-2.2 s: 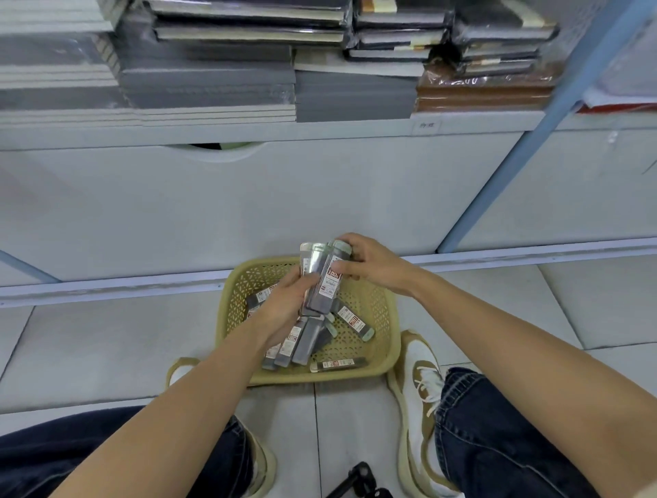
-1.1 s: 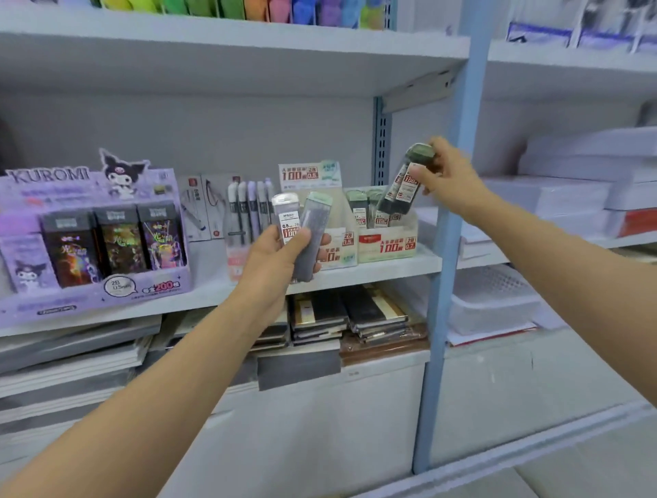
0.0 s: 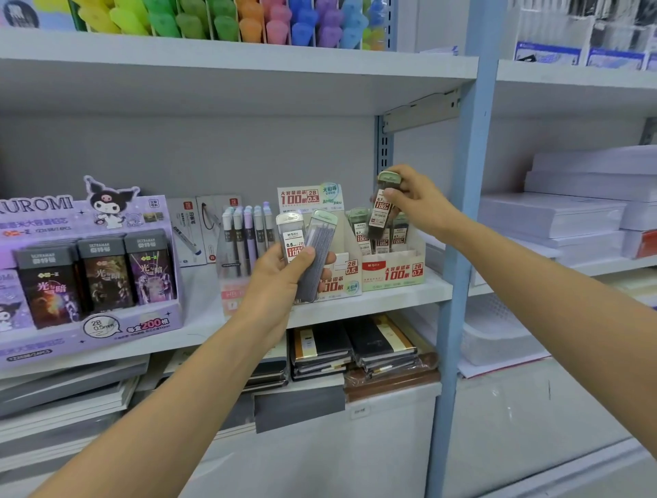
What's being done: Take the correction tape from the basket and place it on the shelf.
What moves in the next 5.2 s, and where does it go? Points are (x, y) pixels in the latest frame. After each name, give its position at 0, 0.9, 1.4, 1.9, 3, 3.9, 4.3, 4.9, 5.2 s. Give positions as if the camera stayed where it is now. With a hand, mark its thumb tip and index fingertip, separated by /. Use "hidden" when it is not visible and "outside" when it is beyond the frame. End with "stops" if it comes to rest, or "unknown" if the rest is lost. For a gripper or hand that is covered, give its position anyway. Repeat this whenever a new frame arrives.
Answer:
green-capped gray refill case: (382, 206) (385, 237) (385, 237) (385, 237) hidden hidden hidden hidden hidden
green-capped gray refill case: (316, 257) (326, 265) (340, 265) (425, 194) hidden (404, 238) (404, 238) hidden hidden
white-capped gray refill case: (293, 243) (304, 250) (308, 265) (318, 261) (324, 248) (319, 237) (316, 255) hidden hidden
left hand: (309, 245)/(313, 234) (324, 254)/(325, 246) (338, 263)/(336, 258) (329, 260)/(335, 253) (320, 277)/(321, 254) (299, 310)/(295, 256) (282, 345)/(287, 320) outside outside
right hand: (386, 191)/(379, 181) (378, 204)/(374, 192) (336, 230)/(333, 225) (438, 173)/(425, 166) (331, 228)/(323, 223) (317, 221)/(320, 212) (315, 269)/(312, 261) outside outside

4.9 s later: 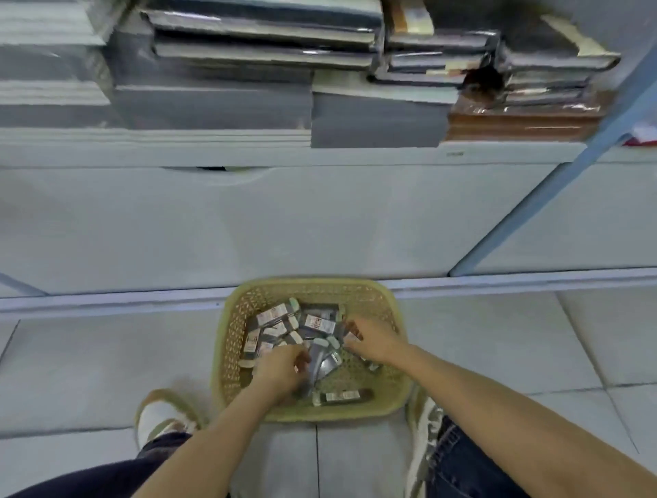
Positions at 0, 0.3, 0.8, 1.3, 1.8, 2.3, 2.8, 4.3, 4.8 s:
green-capped gray refill case: hidden hidden (296, 350) (310, 341) (303, 335) (272, 330) (268, 323) (295, 312) (308, 303)
green-capped gray refill case: (361, 351) (350, 345) (356, 327) (338, 345) (314, 335) (280, 332) (278, 328) (310, 331) (326, 320)
green-capped gray refill case: (319, 323) (319, 323) (319, 323) (320, 327) (320, 330) (321, 334) (310, 315) (315, 294) (328, 283)
green-capped gray refill case: hidden hidden (322, 373) (322, 373) (322, 373) (322, 373) (322, 373) (341, 335) (342, 336)
left hand: (307, 372)/(309, 360) (325, 379)/(309, 350) (297, 356)/(295, 346) (317, 337)/(316, 338) (318, 343)/(316, 337) (283, 336)/(286, 333) (284, 324)/(288, 325) (324, 314)/(316, 310) (327, 318)/(328, 306)
right hand: (341, 344)/(344, 328) (351, 356)/(355, 326) (351, 332)/(351, 316) (342, 349)/(341, 332) (319, 332)/(317, 317) (324, 351)/(332, 333) (326, 327)/(324, 321) (344, 294)/(346, 294) (339, 304)/(339, 281)

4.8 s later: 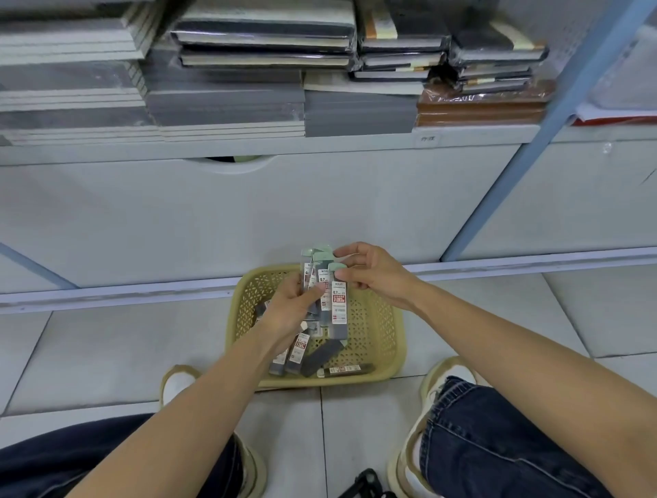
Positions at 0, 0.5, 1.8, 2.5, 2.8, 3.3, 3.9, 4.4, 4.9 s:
green-capped gray refill case: (308, 275) (319, 210) outside outside outside outside outside outside outside
green-capped gray refill case: (323, 287) (338, 214) outside outside outside outside outside outside outside
green-capped gray refill case: (325, 259) (362, 211) outside outside outside outside hidden hidden hidden
green-capped gray refill case: (338, 301) (373, 213) outside outside outside outside outside hidden hidden
left hand: (324, 287)/(326, 279) (335, 216)/(338, 204) outside outside outside outside outside outside outside
right hand: (335, 275)/(334, 258) (378, 175)/(372, 186) outside outside outside outside outside outside outside

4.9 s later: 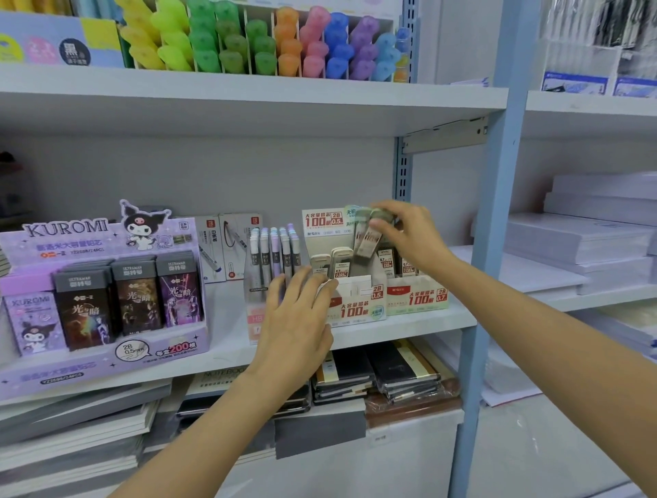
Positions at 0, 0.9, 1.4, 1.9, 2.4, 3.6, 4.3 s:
green-capped gray refill case: (360, 232) (425, 243) (425, 258) hidden hidden hidden hidden
green-capped gray refill case: (371, 237) (437, 246) (433, 238) (430, 257) (429, 278) hidden hidden
left hand: (322, 327)/(328, 284) (336, 326)/(336, 276) (338, 324)/(337, 276) (338, 325)/(337, 278) (337, 360)/(341, 350) outside outside
right hand: (373, 219)/(369, 206) (437, 217)/(426, 213) (429, 218)/(422, 209) (424, 245)/(422, 231) (364, 328)/(364, 335) outside outside

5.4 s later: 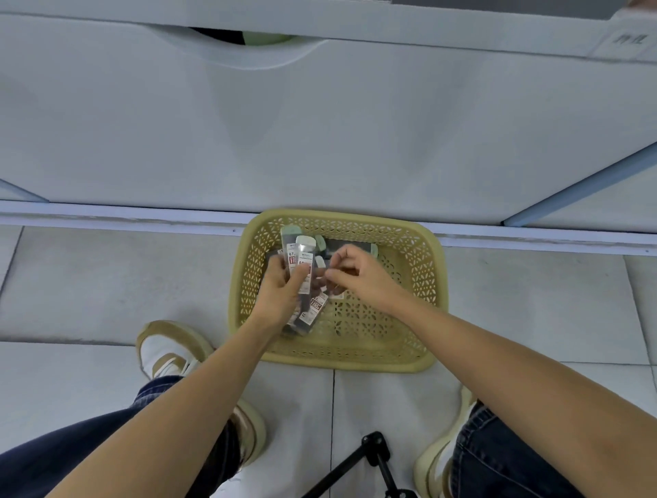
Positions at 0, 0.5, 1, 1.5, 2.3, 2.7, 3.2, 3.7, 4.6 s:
green-capped gray refill case: (291, 252) (216, 265) (244, 262) (299, 264) (307, 185) hidden hidden hidden hidden
white-capped gray refill case: (305, 267) (232, 278) (260, 272) (310, 278) (331, 198) hidden hidden hidden hidden
white-capped gray refill case: hidden (304, 272) (329, 280) (336, 292) (365, 225) hidden hidden hidden hidden
left hand: (304, 263)/(306, 258) (239, 272)/(234, 272) (266, 269)/(269, 266) (325, 281)/(326, 270) (349, 206)/(349, 193) unknown
right hand: (325, 273)/(329, 269) (300, 282)/(323, 253) (339, 255)/(335, 249) (329, 256)/(322, 238) (359, 162)/(345, 169) unknown

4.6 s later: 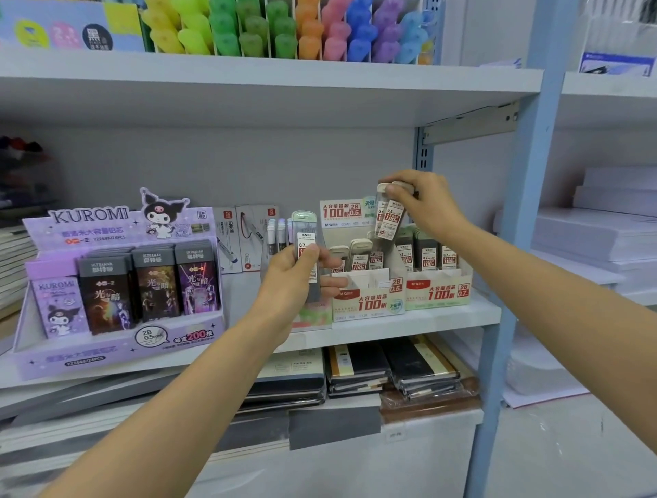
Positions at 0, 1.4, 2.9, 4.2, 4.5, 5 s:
green-capped gray refill case: (305, 249) (405, 221) (420, 239) (422, 271) (416, 288) hidden
white-capped gray refill case: (382, 214) hidden (378, 255) (378, 255) (378, 255) hidden
left hand: (312, 243)/(328, 252) (391, 250)/(389, 244) (412, 309)/(416, 256) (384, 333)/(395, 307) (328, 481)/(328, 478) outside
right hand: (388, 187)/(381, 181) (419, 197)/(405, 197) (428, 218)/(422, 205) (430, 255)/(422, 242) (346, 424)/(355, 440) outside

